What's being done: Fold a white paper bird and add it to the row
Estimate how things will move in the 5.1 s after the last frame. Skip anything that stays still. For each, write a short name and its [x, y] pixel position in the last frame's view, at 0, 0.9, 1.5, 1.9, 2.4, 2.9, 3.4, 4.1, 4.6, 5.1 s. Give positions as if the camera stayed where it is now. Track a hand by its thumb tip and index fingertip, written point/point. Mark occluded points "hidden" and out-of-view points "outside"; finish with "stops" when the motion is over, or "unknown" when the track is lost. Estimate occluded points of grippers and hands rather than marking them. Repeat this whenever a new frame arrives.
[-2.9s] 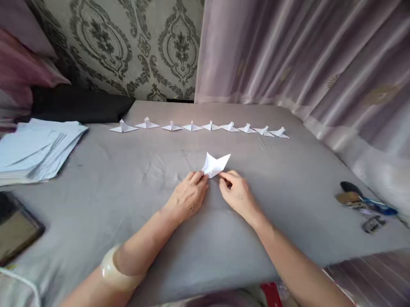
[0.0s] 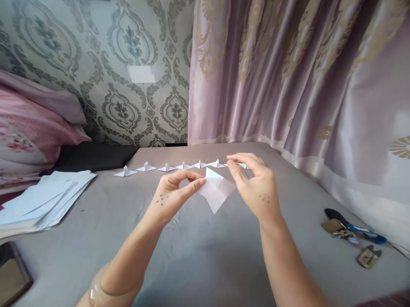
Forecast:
white folded paper bird: [215, 189] [206, 181] [208, 178] [208, 171] [208, 163] [205, 160] [206, 166] [206, 170] [207, 173] [204, 178]
left hand: [206, 180]/[202, 185] [205, 177]/[202, 178] [197, 174]/[199, 174] [189, 167]/[189, 164] [190, 169]/[195, 161] [193, 169]/[194, 159] [196, 170]/[197, 162] [201, 177]/[207, 171] [202, 175]/[206, 171] [202, 176]/[204, 177]
right hand: [230, 162]/[226, 160] [211, 178]/[206, 178] [218, 169]/[210, 167] [224, 168]/[222, 164] [224, 169]/[220, 161] [221, 169]/[214, 161] [215, 170]/[212, 165] [213, 173]/[208, 172] [211, 174]/[207, 174] [209, 176]/[207, 177]

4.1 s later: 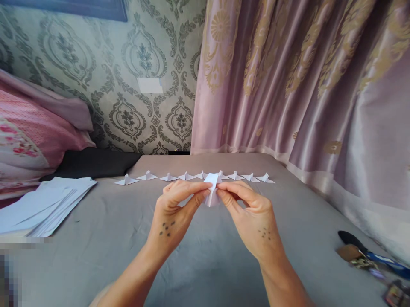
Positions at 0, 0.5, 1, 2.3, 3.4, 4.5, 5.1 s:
white folded paper bird: [212, 188] [213, 191] [210, 197] [211, 187] [207, 193] [204, 201] [208, 202]
left hand: [207, 195]/[213, 189] [207, 193]/[212, 189] [208, 195]/[210, 196] [202, 196]/[212, 194] [205, 192]/[208, 190] [201, 200]/[201, 204] [205, 202]/[206, 206]
right hand: [220, 192]/[214, 190] [217, 192]/[213, 192] [216, 194]/[213, 196] [215, 200]/[214, 179] [214, 192]/[211, 196] [210, 206]/[211, 214] [213, 206]/[214, 210]

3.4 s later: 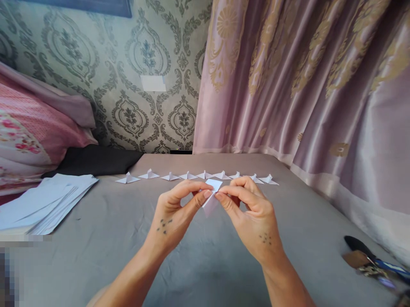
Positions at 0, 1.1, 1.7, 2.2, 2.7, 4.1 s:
white folded paper bird: [212, 194] [209, 202] [213, 204] [211, 204] [212, 200] [219, 194]
left hand: [210, 193]/[213, 191] [206, 201]/[206, 206] [210, 204]/[212, 208] [209, 205]/[209, 206] [207, 196]/[208, 200] [211, 199]/[203, 183]
right hand: [220, 193]/[216, 197] [216, 208]/[216, 216] [218, 208]/[219, 212] [217, 204]/[213, 207] [219, 206]/[216, 206] [227, 185]/[231, 180]

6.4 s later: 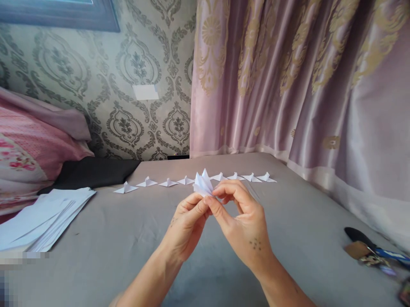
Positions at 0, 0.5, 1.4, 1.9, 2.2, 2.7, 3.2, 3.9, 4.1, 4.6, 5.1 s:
white folded paper bird: [204, 185] [202, 183] [212, 185] [207, 186] [203, 188] [205, 191] [206, 193] [209, 202] [209, 206] [210, 200] [213, 207]
left hand: [211, 196]/[213, 204] [207, 194]/[208, 204] [209, 201]/[201, 184] [199, 198]/[203, 199] [201, 201]/[200, 191] [203, 202]/[203, 200] [205, 201]/[205, 202] [207, 204]/[205, 205] [206, 203]/[202, 199] [218, 203]/[215, 206] [222, 208]/[224, 216]
right hand: [211, 198]/[213, 198] [211, 196]/[214, 192] [218, 193]/[217, 187] [212, 198]/[211, 191] [210, 200]/[209, 200] [210, 202]/[209, 199] [211, 204]/[212, 203] [211, 204]/[216, 206] [210, 203]/[210, 193] [213, 194]/[211, 189] [214, 195]/[215, 211]

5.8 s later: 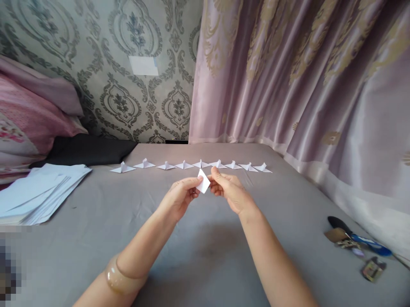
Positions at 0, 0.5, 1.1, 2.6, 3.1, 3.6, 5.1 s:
white folded paper bird: [203, 181] [203, 193] [208, 198] [211, 192] [205, 202] stops
left hand: [205, 177]/[204, 186] [206, 192]/[202, 196] [210, 200]/[206, 205] [210, 195]/[210, 197] [204, 203]/[203, 206] [202, 206]/[203, 201] [199, 207]/[201, 209]
right hand: [211, 168]/[204, 183] [205, 194]/[207, 194] [210, 197]/[211, 200] [210, 194]/[206, 200] [209, 204]/[208, 205] [210, 208]/[208, 203] [210, 207]/[209, 207]

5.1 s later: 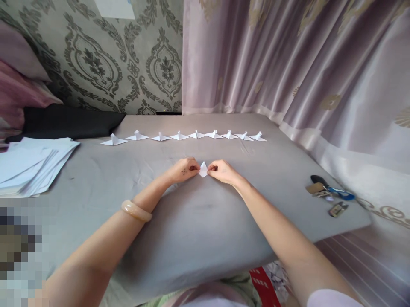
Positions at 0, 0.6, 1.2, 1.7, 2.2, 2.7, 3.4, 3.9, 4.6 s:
left hand: [198, 172]/[200, 174] [196, 172]/[201, 176] [201, 172]/[199, 174] [202, 174]/[199, 174] [207, 168]/[203, 164] [203, 166]/[204, 168] [199, 176]/[201, 174] [195, 176]/[200, 174] [198, 172]/[199, 176]
right hand: [208, 172]/[207, 173] [211, 173]/[206, 175] [207, 172]/[210, 176] [209, 173]/[208, 173] [210, 168]/[210, 174] [214, 166]/[208, 168] [210, 178]/[205, 176] [211, 171]/[208, 179] [213, 176]/[208, 176]

